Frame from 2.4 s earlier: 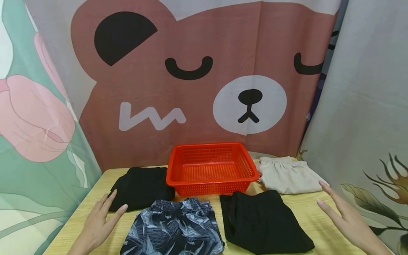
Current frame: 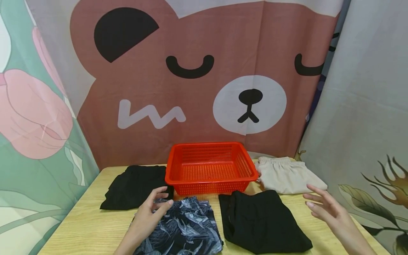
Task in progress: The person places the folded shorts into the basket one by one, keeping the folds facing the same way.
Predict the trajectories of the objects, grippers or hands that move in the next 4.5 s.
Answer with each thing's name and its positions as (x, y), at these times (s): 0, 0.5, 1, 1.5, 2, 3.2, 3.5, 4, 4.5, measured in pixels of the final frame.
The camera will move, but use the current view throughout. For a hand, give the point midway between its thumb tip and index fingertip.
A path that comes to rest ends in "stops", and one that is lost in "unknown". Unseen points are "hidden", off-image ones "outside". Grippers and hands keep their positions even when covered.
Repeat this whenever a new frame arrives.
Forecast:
left hand: (172, 194) (187, 198) (199, 201) (210, 206) (221, 208) (233, 209) (235, 210) (238, 210) (243, 211)
right hand: (311, 193) (305, 195) (302, 202) (299, 206) (296, 208) (290, 214) (288, 215) (284, 216) (283, 218)

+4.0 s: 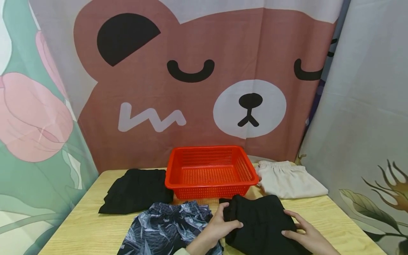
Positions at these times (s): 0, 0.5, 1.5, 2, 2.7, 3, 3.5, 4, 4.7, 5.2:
folded black shorts: (262, 226) (262, 226) (261, 227) (260, 226) (259, 222) (258, 219) (250, 211) (238, 202) (227, 191) (223, 185)
left hand: (238, 214) (243, 216) (242, 220) (240, 223) (237, 218) (234, 212) (224, 201) (214, 196) (204, 188) (199, 181)
right hand: (285, 220) (284, 223) (282, 228) (282, 227) (286, 220) (284, 216) (276, 205) (262, 196) (251, 185) (246, 179)

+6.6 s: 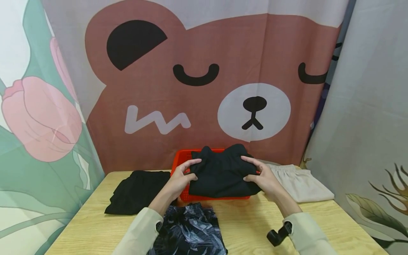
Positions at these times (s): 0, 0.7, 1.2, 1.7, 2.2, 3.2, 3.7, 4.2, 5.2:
folded black shorts: (223, 174) (221, 168) (218, 165) (217, 166) (215, 169) (214, 174) stops
left hand: (201, 168) (200, 163) (198, 161) (198, 162) (198, 167) (199, 176) (199, 179) (199, 181) (198, 170)
right hand: (244, 168) (241, 162) (238, 161) (235, 161) (233, 165) (231, 173) (231, 176) (231, 176) (231, 165)

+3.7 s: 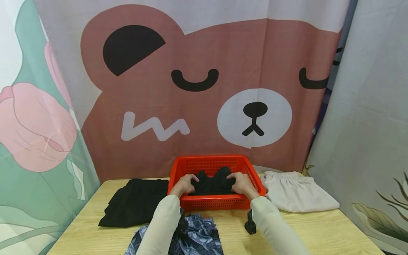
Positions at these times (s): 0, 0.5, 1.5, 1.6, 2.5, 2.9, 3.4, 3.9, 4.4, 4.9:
left hand: (198, 188) (198, 189) (197, 178) (197, 176) (195, 168) (189, 169) (181, 168) (171, 175) (163, 188) (156, 200)
right hand: (232, 184) (232, 184) (232, 172) (232, 171) (230, 165) (230, 165) (233, 168) (233, 177) (235, 189) (234, 200)

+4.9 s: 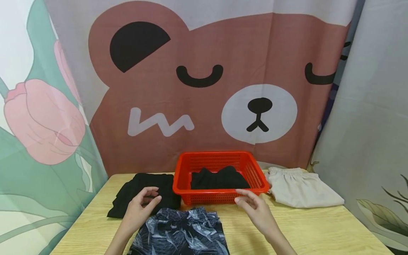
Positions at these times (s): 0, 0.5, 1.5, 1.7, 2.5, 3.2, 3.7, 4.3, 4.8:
left hand: (162, 193) (152, 203) (157, 219) (157, 221) (157, 224) (161, 220) (166, 226) stops
right hand: (237, 195) (236, 201) (226, 217) (224, 221) (219, 228) (213, 229) (211, 236) stops

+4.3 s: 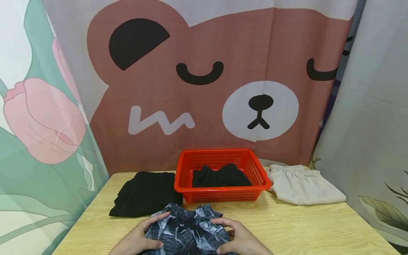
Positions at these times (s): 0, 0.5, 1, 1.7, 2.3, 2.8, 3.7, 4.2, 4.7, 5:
blue leaf-patterned shorts: (187, 234) (188, 233) (191, 230) (197, 224) (207, 212) (213, 201) (219, 184) (218, 179) (218, 176) (218, 173)
left hand: (168, 228) (169, 225) (169, 224) (172, 215) (183, 202) (189, 190) (196, 172) (196, 168) (197, 165) (197, 163)
right hand: (215, 235) (216, 233) (217, 228) (227, 219) (239, 204) (244, 194) (247, 179) (245, 173) (245, 170) (245, 167)

